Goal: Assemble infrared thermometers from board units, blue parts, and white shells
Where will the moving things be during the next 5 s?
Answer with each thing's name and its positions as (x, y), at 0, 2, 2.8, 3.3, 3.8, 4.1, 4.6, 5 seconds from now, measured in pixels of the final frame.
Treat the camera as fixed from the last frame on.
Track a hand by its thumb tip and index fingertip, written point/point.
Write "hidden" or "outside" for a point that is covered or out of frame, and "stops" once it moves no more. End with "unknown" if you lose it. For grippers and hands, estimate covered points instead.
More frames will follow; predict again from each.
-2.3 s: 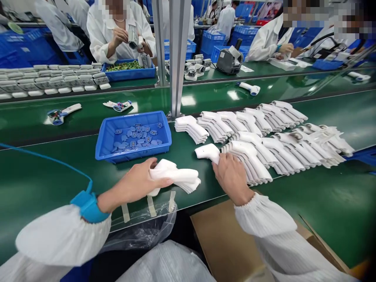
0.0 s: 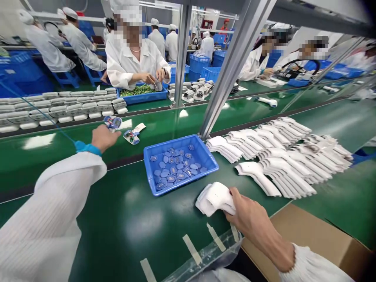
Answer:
stack of white shells: (216, 199) (240, 182) (245, 190) stops
thermometer board unit: (116, 123) (94, 241) stops
thermometer board unit: (135, 134) (129, 226) (179, 251) (189, 233) (188, 230) (194, 234) (185, 222) (193, 234)
white thermometer shell: hidden hidden hidden hidden (242, 180) (247, 184) (191, 230) (196, 246)
left hand: (126, 125)/(114, 135) (150, 244)/(135, 221) (184, 257)/(182, 243) (187, 232)/(190, 227) (183, 224)/(183, 220) (188, 229)/(191, 221) (190, 231)/(186, 219) (189, 251)/(179, 225)
right hand: (235, 209)/(230, 201) (233, 192)/(236, 181) (196, 247)/(183, 238) (204, 222)/(204, 227) (255, 194)/(259, 185) (256, 198)/(259, 186) (202, 238)/(197, 219) (202, 244)/(201, 258)

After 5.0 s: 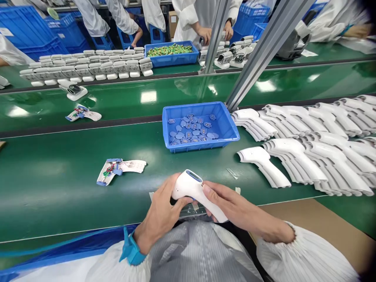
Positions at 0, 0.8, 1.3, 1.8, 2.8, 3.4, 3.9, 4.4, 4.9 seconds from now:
thermometer board unit: (197, 183) (192, 192) (191, 195) (193, 195) (184, 184) (182, 186) (183, 185) (155, 173) (151, 180)
white thermometer shell: (197, 193) (187, 197) (186, 200) (188, 199) (186, 189) (184, 189) (185, 187) (154, 178) (154, 185)
thermometer board unit: (83, 114) (83, 114) (83, 114) (83, 114) (83, 114) (83, 114) (83, 114) (157, 105) (140, 110)
left hand: (190, 196)/(185, 176) (177, 194)/(179, 174) (176, 197)/(175, 175) (187, 207)/(185, 181) (193, 192)/(186, 188) (194, 189)/(189, 185) (189, 186)/(191, 181) (154, 183)/(152, 181) (146, 196)/(148, 181)
right hand: (203, 189)/(199, 202) (190, 203)/(189, 204) (189, 209)/(185, 214) (194, 211)/(182, 203) (180, 157)/(183, 181) (177, 153)/(184, 176) (168, 154)/(182, 174) (153, 88)/(157, 87) (148, 112)/(153, 110)

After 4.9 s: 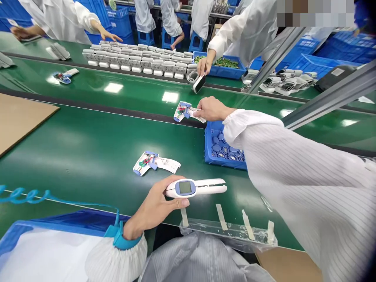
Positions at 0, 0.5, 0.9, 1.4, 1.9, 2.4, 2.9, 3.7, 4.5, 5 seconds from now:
thermometer board unit: (195, 186) (212, 198) (225, 227) (226, 215) (227, 226) (243, 211) (251, 217) (239, 223) (234, 227) (236, 234)
white thermometer shell: (195, 192) (211, 207) (226, 239) (224, 223) (230, 236) (247, 219) (255, 226) (245, 233) (236, 238) (236, 246)
thermometer board unit: (188, 112) (184, 131) stops
left hand: (191, 202)/(189, 185) (198, 201)/(193, 181) (196, 216)/(206, 195) (210, 222)/(213, 196) (226, 243)/(213, 216) (237, 217)/(233, 206) (242, 218)/(240, 213) (251, 241)/(235, 221) (206, 225)/(208, 198) (207, 229)/(215, 201)
right hand: (193, 116)/(198, 116) (219, 198)/(212, 222) (236, 228)/(239, 256) (234, 238)/(216, 220) (249, 251)/(228, 227) (246, 185)/(246, 208) (250, 182)/(245, 207) (236, 235)/(229, 216) (242, 226)/(230, 246) (248, 241)/(236, 265)

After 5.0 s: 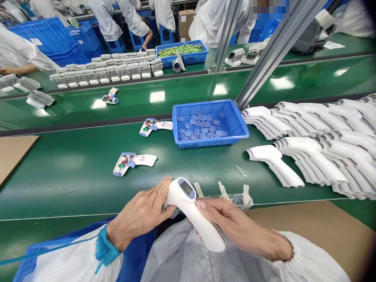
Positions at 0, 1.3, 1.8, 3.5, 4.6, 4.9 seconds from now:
thermometer board unit: (194, 201) (185, 204) (181, 205) (65, 174) stops
white thermometer shell: (191, 210) (180, 212) (174, 212) (65, 164) stops
thermometer board unit: (110, 97) (110, 97) (110, 97) hidden (199, 175) (202, 180)
left hand: (173, 204)/(174, 178) (172, 208)/(170, 185) (188, 226)/(178, 206) (114, 141)/(111, 139) (194, 171)/(189, 172) (196, 170)/(195, 174)
right hand: (199, 203)/(196, 226) (190, 224)/(182, 193) (192, 223)/(176, 205) unknown

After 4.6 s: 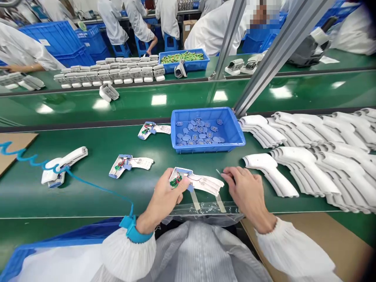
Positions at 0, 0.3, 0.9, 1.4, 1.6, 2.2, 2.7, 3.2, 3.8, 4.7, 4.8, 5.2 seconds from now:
thermometer board unit: (194, 181) (197, 186) (193, 176) (192, 188) (188, 198) (187, 186) (175, 180) (168, 162) (183, 176) (174, 193) (174, 197) (154, 189)
white thermometer shell: (269, 168) (266, 166) (195, 186) (192, 194) (188, 201) (188, 189) (174, 179) (168, 164) (183, 177) (175, 197) (175, 199) (153, 188)
small blue plastic cap: hidden hidden hidden hidden hidden hidden hidden (180, 154) (187, 177) (197, 207) (193, 200) (182, 182)
left hand: (190, 176)/(185, 178) (191, 176)/(191, 180) (192, 178)/(193, 177) (204, 201)/(199, 191) (200, 199)/(203, 202) (200, 190)/(193, 187) (172, 184)/(173, 180) (175, 167)/(175, 158) (183, 177)/(181, 173) (162, 167)/(166, 182) (163, 161)/(167, 179) (148, 165)/(141, 178)
right hand: (226, 170)/(228, 173) (269, 174)/(281, 173) (206, 190)/(205, 180) (193, 173)/(196, 182) (184, 164)/(193, 186) (187, 153)/(191, 173) (179, 130)/(182, 126) (180, 154)/(174, 149) (191, 176)/(186, 171) (179, 198)/(180, 197) (175, 201)/(178, 204) (172, 164)/(175, 172)

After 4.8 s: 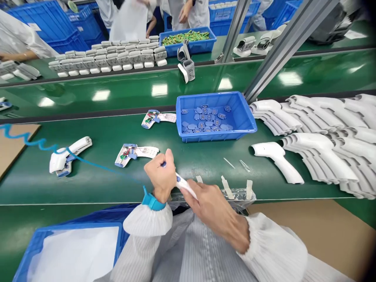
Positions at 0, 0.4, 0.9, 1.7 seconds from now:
thermometer board unit: (157, 118) (157, 118) (147, 115) (198, 162)
thermometer board unit: (182, 183) (161, 176) (121, 77) (121, 77)
white thermometer shell: (183, 186) (161, 175) (120, 76) (120, 76)
small blue plastic cap: (200, 186) (189, 170) hidden hidden
left hand: (169, 149)/(173, 166) (154, 153)/(147, 167) (108, 99)/(105, 105) (194, 160)/(193, 162)
right hand: (182, 188)/(185, 190) (180, 150)/(182, 159) (151, 119)/(154, 112) (233, 152)/(231, 158)

